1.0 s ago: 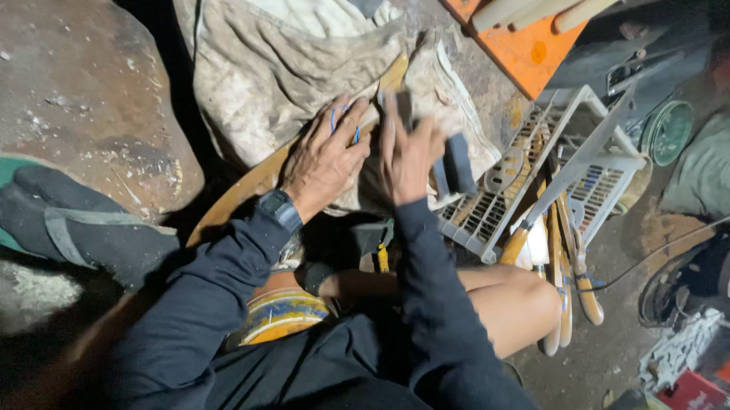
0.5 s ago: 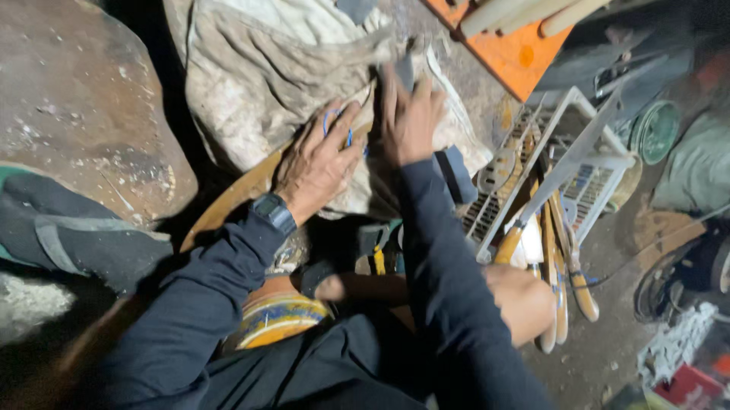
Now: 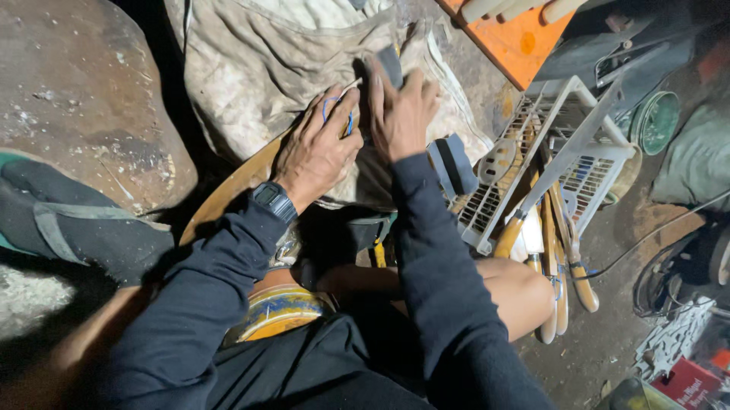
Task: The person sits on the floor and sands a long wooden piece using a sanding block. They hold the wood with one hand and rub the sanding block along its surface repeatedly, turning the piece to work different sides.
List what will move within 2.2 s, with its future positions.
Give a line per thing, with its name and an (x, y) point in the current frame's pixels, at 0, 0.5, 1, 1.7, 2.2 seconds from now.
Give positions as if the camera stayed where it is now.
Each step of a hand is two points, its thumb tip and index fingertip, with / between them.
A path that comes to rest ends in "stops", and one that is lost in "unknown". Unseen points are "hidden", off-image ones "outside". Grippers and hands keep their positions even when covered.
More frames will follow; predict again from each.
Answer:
long curved wooden piece: (262, 164) (268, 164) (275, 166) (403, 118) outside
gray sanding block: (387, 67) (399, 107) (397, 153) (408, 161) (417, 169)
left hand: (350, 154)/(348, 142) (348, 157)/(354, 140) (359, 164)/(371, 139) (443, 229)/(522, 230) (349, 98)/(277, 34)
right hand: (379, 100)/(377, 75) (380, 128)/(391, 104) (379, 158)/(398, 134) (526, 269)/(512, 245) (388, 186)/(374, 166)

